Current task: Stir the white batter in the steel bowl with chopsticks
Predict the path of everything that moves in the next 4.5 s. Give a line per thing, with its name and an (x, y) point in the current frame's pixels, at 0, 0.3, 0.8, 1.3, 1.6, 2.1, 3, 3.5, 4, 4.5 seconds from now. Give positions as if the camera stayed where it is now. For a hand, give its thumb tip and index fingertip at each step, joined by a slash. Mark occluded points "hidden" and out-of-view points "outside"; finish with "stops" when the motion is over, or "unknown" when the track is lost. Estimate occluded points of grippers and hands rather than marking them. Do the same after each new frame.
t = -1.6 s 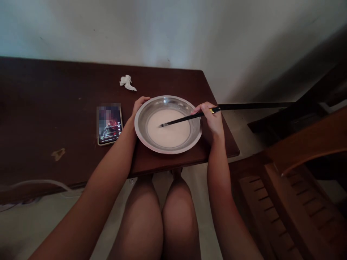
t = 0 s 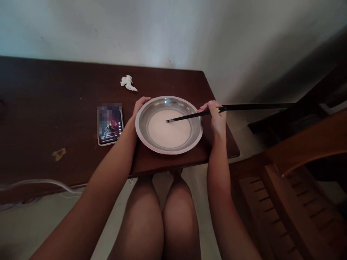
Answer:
right hand: (209, 100)/(201, 111) (205, 103)/(199, 113) (210, 100)/(202, 110) (206, 103)/(199, 113) (210, 100)/(201, 111) (203, 104)/(198, 113) (208, 100)/(201, 110) (211, 100)/(202, 111) (204, 103)/(198, 114) (207, 102)/(200, 112)

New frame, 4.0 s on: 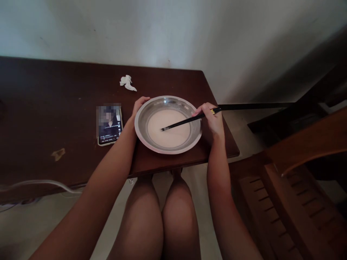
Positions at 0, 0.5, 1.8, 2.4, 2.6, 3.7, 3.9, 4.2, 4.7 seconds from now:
right hand: (204, 103)/(198, 114) (207, 102)/(200, 112) (207, 100)/(201, 109) (209, 99)/(202, 109) (204, 102)/(199, 111) (202, 103)/(198, 113) (211, 99)/(202, 109) (208, 100)/(201, 109) (206, 101)/(200, 111)

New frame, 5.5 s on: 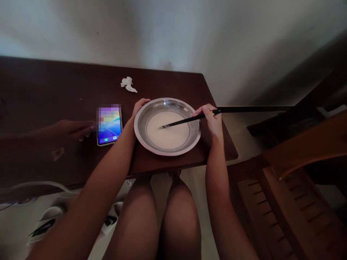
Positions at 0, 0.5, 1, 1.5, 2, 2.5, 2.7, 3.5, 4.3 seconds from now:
left hand: (151, 99)/(150, 102) (150, 100)/(151, 102) (150, 100)/(150, 103) (149, 101)/(151, 103) (150, 100)/(151, 103) (150, 100)/(150, 103) (149, 100)/(153, 101) (104, 132)/(104, 119) (106, 134)/(108, 122)
right hand: (203, 105)/(198, 114) (206, 102)/(200, 113) (205, 103)/(199, 114) (210, 101)/(202, 112) (202, 106)/(197, 115) (210, 102)/(202, 112) (204, 104)/(199, 114) (206, 103)/(199, 114) (207, 102)/(201, 113)

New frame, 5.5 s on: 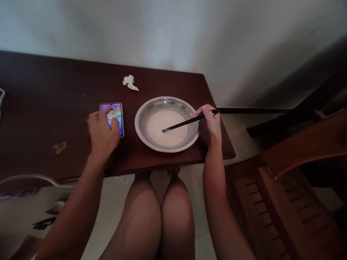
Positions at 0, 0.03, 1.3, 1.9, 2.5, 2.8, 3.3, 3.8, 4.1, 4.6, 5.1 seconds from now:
left hand: (116, 121)/(114, 109) (120, 118)/(119, 107) (151, 99)/(154, 103) (150, 99)/(152, 102) (150, 98)/(153, 100) (150, 98)/(151, 102) stops
right hand: (203, 104)/(197, 115) (203, 103)/(197, 115) (209, 101)/(200, 111) (206, 102)/(199, 110) (200, 105)/(195, 114) (207, 102)/(199, 111) (200, 105)/(195, 113) (210, 100)/(200, 110) (202, 103)/(197, 112) (210, 101)/(202, 111) (202, 104)/(196, 114)

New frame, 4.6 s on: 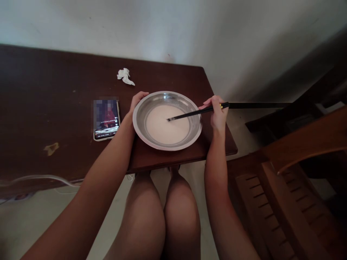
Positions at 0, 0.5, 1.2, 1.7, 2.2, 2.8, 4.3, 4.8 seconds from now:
pair of black chopsticks: (198, 112) (192, 116) (195, 116) (189, 113) (195, 111) (191, 116) (196, 115) (189, 114)
right hand: (213, 95)/(203, 106) (204, 99)/(197, 109) (208, 97)/(199, 107) (202, 99)/(198, 109) (211, 94)/(202, 105) (203, 99)/(198, 111) (209, 98)/(199, 108) (203, 99)/(197, 110)

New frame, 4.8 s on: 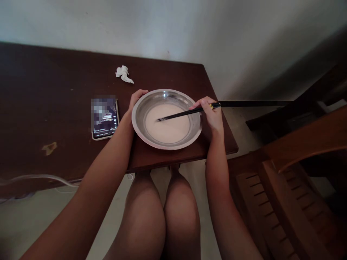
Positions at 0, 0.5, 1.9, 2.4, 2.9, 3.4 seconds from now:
pair of black chopsticks: (189, 112) (196, 108) (192, 114) (193, 109) (197, 111) (191, 113)
right hand: (203, 97)/(198, 108) (209, 95)/(201, 105) (206, 96)/(200, 108) (207, 95)/(200, 106) (212, 94)/(202, 106) (206, 97)/(199, 108)

